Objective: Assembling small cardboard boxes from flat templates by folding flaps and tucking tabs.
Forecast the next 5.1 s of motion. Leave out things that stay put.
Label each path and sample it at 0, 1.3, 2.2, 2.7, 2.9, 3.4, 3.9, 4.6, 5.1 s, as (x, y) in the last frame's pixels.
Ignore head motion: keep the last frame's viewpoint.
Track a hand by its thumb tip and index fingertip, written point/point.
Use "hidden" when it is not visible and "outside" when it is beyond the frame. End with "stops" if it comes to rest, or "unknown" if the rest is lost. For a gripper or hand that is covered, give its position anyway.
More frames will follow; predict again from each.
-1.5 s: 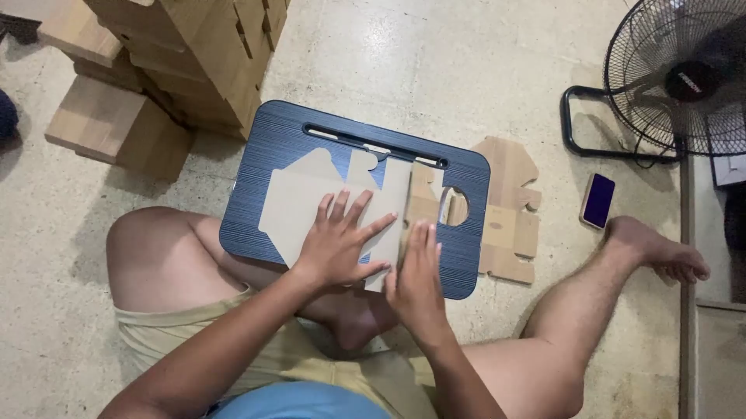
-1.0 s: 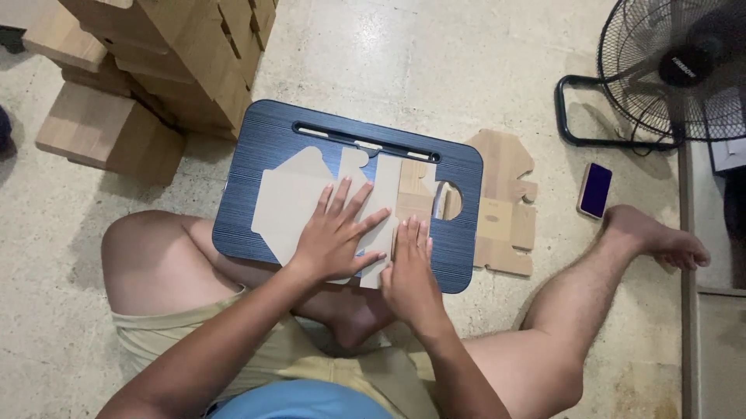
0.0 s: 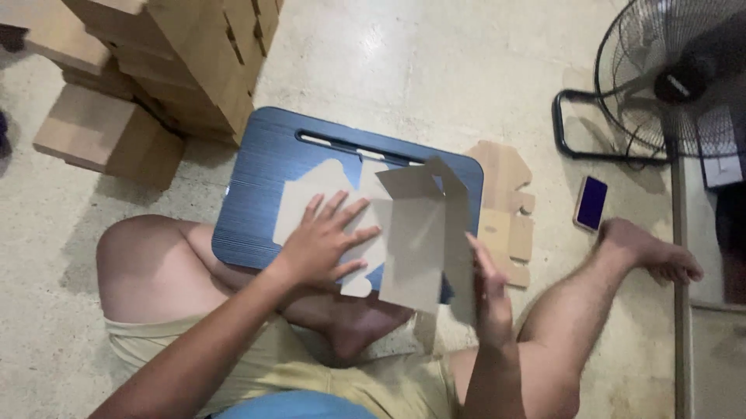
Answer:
wood-patterned cardboard box: (387, 230) (353, 237) (361, 225) (383, 229) (387, 226) (363, 221) (363, 229) (364, 229) (359, 222)
left hand: (365, 266)/(381, 229) (403, 283)/(406, 245) (280, 199)/(246, 181) (363, 251)/(353, 222) (376, 278)/(358, 231) (393, 278)/(401, 249) (367, 267)/(381, 227) (340, 249)/(353, 223) (345, 250)/(360, 225)
right hand: (505, 269)/(464, 232) (465, 243)/(428, 223) (385, 263)/(395, 223) (386, 261)/(395, 223) (385, 261)/(395, 222) (394, 264)/(401, 222) (435, 298)/(420, 259) (424, 277)/(413, 244) (382, 260)/(386, 228)

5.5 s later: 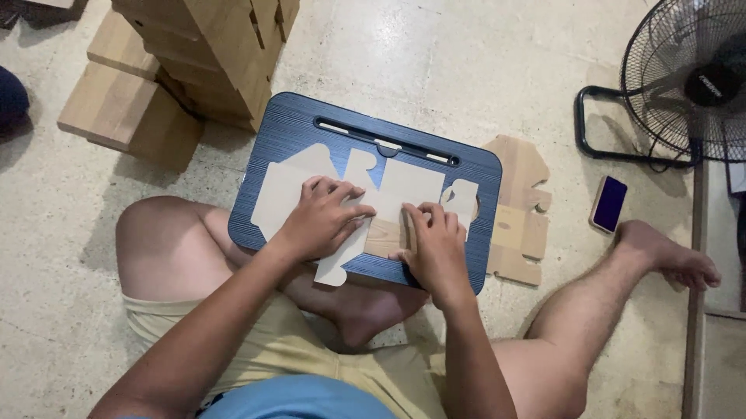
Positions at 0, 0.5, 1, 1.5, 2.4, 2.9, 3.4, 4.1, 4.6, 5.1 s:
wood-patterned cardboard box: (373, 214) (380, 222) (378, 225) (379, 225) (367, 225) (367, 226) (359, 224) (371, 229) (373, 224) (364, 222)
left hand: (360, 222)/(371, 213) (376, 242)/(369, 219) (374, 244)/(373, 216) (373, 241)/(373, 219) (348, 232)/(351, 215) (341, 225)/(341, 213) (296, 205)/(304, 199) (289, 200)/(284, 202) stops
right hand: (394, 259)/(406, 206) (452, 218)/(496, 175) (458, 252)/(444, 226) (414, 207)/(421, 153) (369, 192)/(369, 150) (339, 221)/(355, 202) (326, 176)/(340, 139) (298, 215)/(305, 182) (297, 235)/(301, 211) (326, 290)/(336, 220)

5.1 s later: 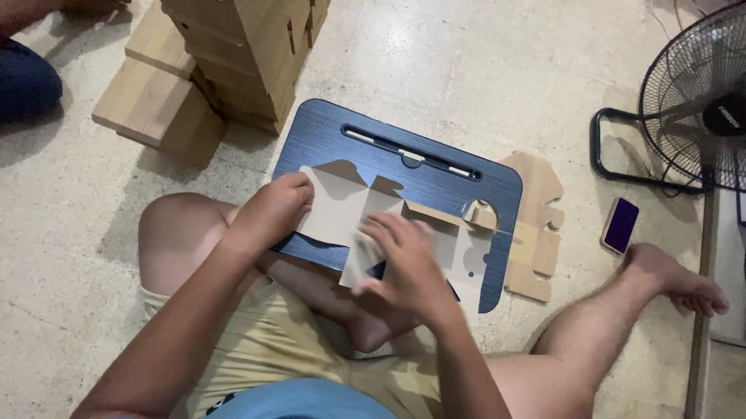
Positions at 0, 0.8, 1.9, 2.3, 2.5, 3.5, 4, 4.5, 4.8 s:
wood-patterned cardboard box: (385, 230) (392, 228) (395, 226) (398, 225) (396, 226) (390, 218) (401, 215) stops
left hand: (310, 208)/(303, 208) (386, 258)/(401, 221) (412, 252)/(414, 247) (414, 258)/(418, 254) (414, 258)/(419, 257) (371, 255)/(376, 256) (407, 248)/(411, 253) (396, 250)/(410, 240) (395, 252)/(405, 247)
right hand: (347, 296)/(360, 227) (424, 265)/(439, 238) (461, 277)/(465, 276) (441, 257)/(446, 262) (433, 260)/(436, 267) (433, 261)/(425, 261) (437, 261)/(423, 262) (434, 261)/(426, 259) (428, 260)/(422, 264)

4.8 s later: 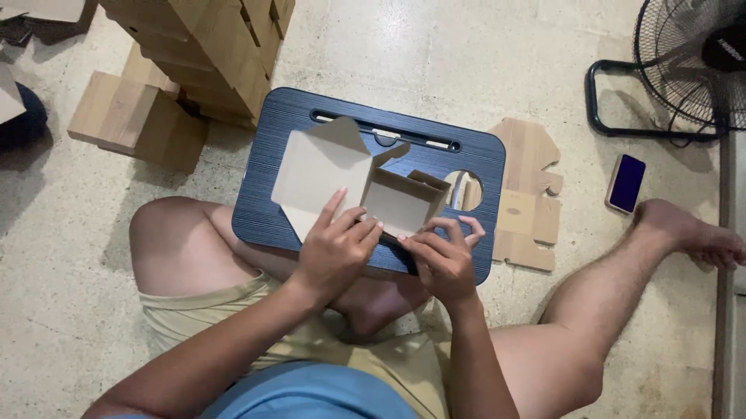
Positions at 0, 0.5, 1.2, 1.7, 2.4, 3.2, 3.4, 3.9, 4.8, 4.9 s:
wood-patterned cardboard box: (373, 192) (396, 195) (406, 200) (432, 204) (415, 196) (416, 190) (417, 190) (414, 190) (385, 194) (383, 191)
left hand: (374, 234)/(383, 228) (366, 225)/(363, 199) (375, 240)/(371, 235) (404, 235)/(403, 233) (363, 235)/(371, 224) (368, 216)/(367, 214) (375, 224)/(375, 220) (385, 224)/(386, 220) (383, 230)/(343, 169) (378, 230)/(338, 169)
right hand: (406, 239)/(398, 243) (367, 272)/(363, 258) (405, 245)/(409, 250) (415, 235)/(421, 238) (403, 231)/(397, 226) (413, 227)/(396, 218) (409, 227)/(393, 219) (410, 228)/(394, 221) (442, 232)/(457, 225) (458, 229)/(489, 215)

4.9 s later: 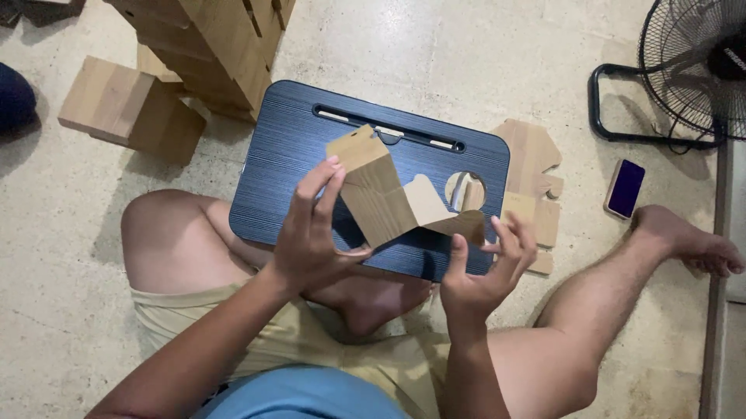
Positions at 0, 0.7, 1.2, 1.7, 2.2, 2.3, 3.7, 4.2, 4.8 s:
wood-patterned cardboard box: (387, 192) (406, 236) (409, 232) (382, 231) (397, 224) (399, 228) (394, 248) (394, 250) (389, 260)
left hand: (381, 231)/(343, 168) (396, 293)/(389, 224) (391, 288)/(388, 228) (344, 216)/(358, 184) (365, 217)/(349, 165) (358, 231)/(376, 180) (384, 296)/(378, 219) (383, 302)/(392, 236) (391, 313)/(382, 244)
right hand: (462, 232)/(494, 219) (421, 259)/(441, 248) (415, 265)/(433, 256) (397, 319)/(430, 244) (425, 251)/(447, 220) (429, 248)/(449, 221) (428, 274)/(409, 250) (430, 273)/(418, 255) (418, 278)/(403, 265)

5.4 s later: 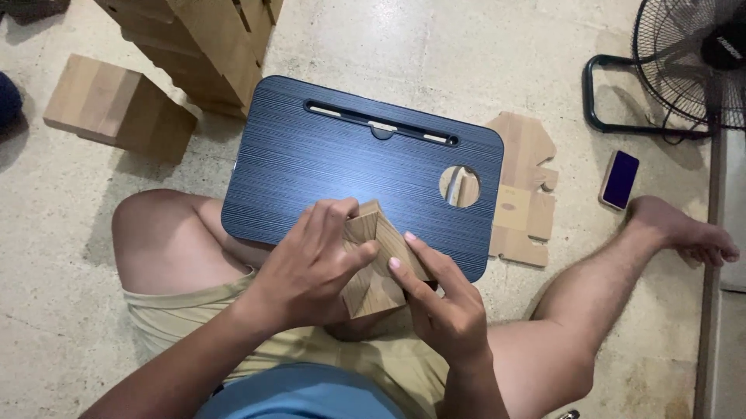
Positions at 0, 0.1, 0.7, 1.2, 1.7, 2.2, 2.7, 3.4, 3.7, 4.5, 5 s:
wood-patterned cardboard box: (380, 258) (381, 258) (376, 253) (363, 265) (214, 117) (145, 86) (123, 102) stops
left hand: (377, 287)/(372, 245) (377, 278)/(377, 244) (385, 290)/(361, 238) (341, 326)/(342, 239) (191, 235)/(188, 188) (170, 213)/(192, 192) (275, 230)/(261, 226) (410, 225)/(411, 216) (406, 224)/(405, 216) (408, 226)/(403, 219) (406, 228)/(401, 221)
right hand: (412, 280)/(392, 263) (413, 280)/(393, 264) (413, 304)/(416, 253) (381, 320)/(374, 261) (164, 178)/(171, 120) (103, 132)/(100, 86) (237, 166)/(226, 117) (508, 220)/(551, 222) (506, 221)/(544, 231) (509, 224)/(555, 230) (569, 222)/(568, 229)

